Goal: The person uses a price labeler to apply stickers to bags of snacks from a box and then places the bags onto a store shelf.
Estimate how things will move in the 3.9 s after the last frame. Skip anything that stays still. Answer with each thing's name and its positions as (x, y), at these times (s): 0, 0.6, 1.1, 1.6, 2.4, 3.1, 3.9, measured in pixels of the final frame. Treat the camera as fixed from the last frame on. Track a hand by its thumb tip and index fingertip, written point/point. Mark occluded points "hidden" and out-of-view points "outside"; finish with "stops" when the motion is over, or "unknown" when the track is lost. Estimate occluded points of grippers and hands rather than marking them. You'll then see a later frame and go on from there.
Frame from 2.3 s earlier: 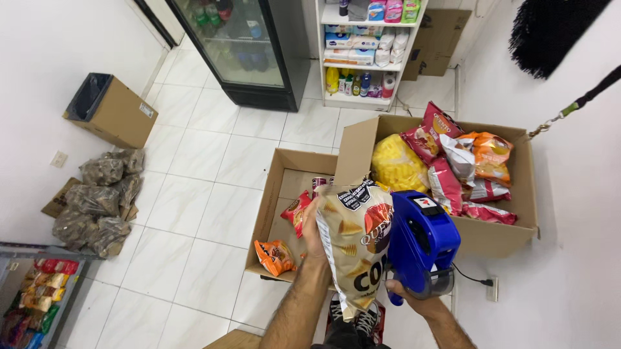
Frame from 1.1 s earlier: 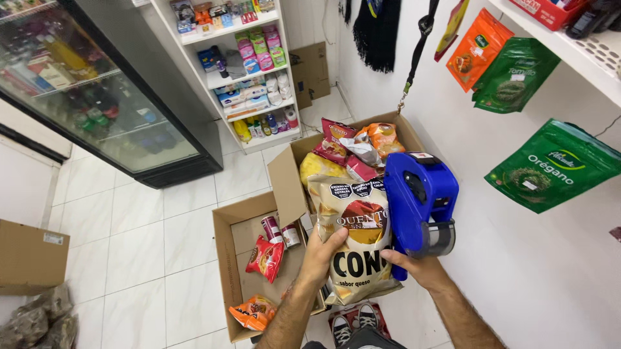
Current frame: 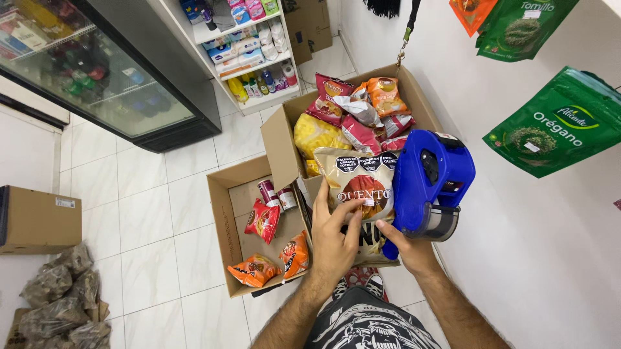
blue price labeler: (430, 186) (428, 175) (425, 185) (421, 194) (417, 195) (404, 217) (380, 216)
beige Quento Conos snack bag: (361, 202) (358, 206) (355, 206) (356, 210) (357, 219) (361, 264) (338, 263)
left hand: (358, 213)/(363, 199) (349, 200)/(346, 187) (365, 210)/(346, 194) (362, 215)/(356, 206) (353, 217)/(352, 223) (328, 242)/(339, 249) (341, 275)/(338, 263)
right hand: (374, 222)/(384, 206) (376, 215)/(381, 201) (374, 223)/(378, 210) (367, 231)/(380, 213) (363, 232)/(372, 216) (384, 261)/(377, 247) (350, 261)/(356, 250)

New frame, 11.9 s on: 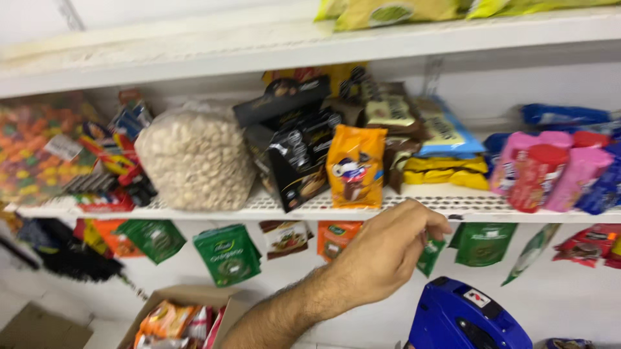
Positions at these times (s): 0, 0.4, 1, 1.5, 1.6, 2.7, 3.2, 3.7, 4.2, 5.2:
blue price labeler: hidden (388, 343) outside outside outside outside outside outside outside outside
left hand: (412, 237)/(444, 233) (283, 289)/(278, 277) outside outside outside outside outside outside outside outside

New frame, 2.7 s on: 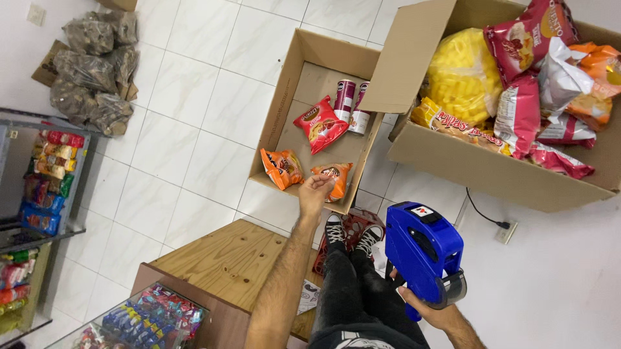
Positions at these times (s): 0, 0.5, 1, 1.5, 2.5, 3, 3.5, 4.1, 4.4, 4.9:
blue price labeler: (425, 254) (421, 238) (418, 239) (407, 235) (496, 182) (520, 192) (558, 202) (613, 143) outside outside
orange Quento cheddar snack bag: (333, 179) (333, 179) (333, 179) (337, 181) (396, 206) (401, 242) (406, 245) (429, 187) (429, 180) (435, 182)
left hand: (334, 181)/(329, 178) (338, 155)/(333, 155) (329, 181)/(332, 173) (335, 184)/(336, 181) (368, 184)/(363, 183) (381, 266)/(385, 255) (384, 271)/(389, 264) (418, 201)/(409, 186) (415, 186)/(414, 178) (416, 192)/(415, 180)
right hand: (399, 287)/(394, 271) (398, 266)/(395, 254) (394, 264)/(393, 252) (385, 251)/(385, 237) (411, 207)/(426, 198) (436, 219)/(434, 210) (450, 223)/(449, 212) (478, 161)/(476, 155) (482, 159)/(485, 157) (488, 158)/(495, 155)

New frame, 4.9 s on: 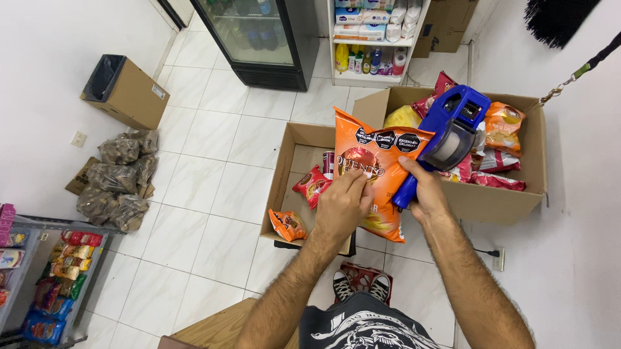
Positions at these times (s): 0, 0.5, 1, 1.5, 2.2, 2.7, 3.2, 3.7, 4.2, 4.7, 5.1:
blue price labeler: (450, 129) (452, 127) (457, 128) (463, 125) (465, 127) (465, 127) (462, 129) (465, 132) (470, 132) (475, 133) (473, 139)
left hand: (369, 184)/(366, 177) (369, 177)/(368, 178) (370, 183)/(364, 177) (367, 177)/(367, 173) (372, 178)/(371, 176) (365, 179)/(365, 178) (360, 178)/(362, 175) (369, 184)/(368, 183) (370, 187)/(371, 186) (357, 186)/(358, 185) (321, 185)/(318, 182)
right hand: (390, 150)/(402, 154) (390, 150)/(401, 154) (398, 152)/(406, 156) (401, 152)/(410, 152) (399, 153)/(411, 152) (401, 155)/(413, 152) (399, 159)/(410, 157) (400, 161)/(412, 161) (403, 161)/(415, 161) (408, 161)/(418, 162) (411, 163)/(421, 163)

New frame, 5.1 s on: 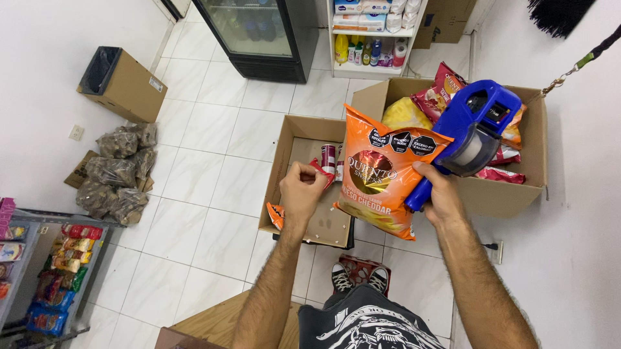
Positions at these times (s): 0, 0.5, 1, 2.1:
blue price labeler: (473, 129) (461, 120) (439, 95) (413, 158)
orange Quento cheddar snack bag: (385, 172) (378, 163) (367, 150) (330, 136)
left hand: (318, 177)/(315, 174) (312, 163)/(309, 157) (309, 150)/(314, 144) (340, 151)/(320, 132)
right hand: (409, 154)/(419, 154) (403, 147)/(412, 144) (387, 131)/(394, 129) (377, 201)/(378, 185)

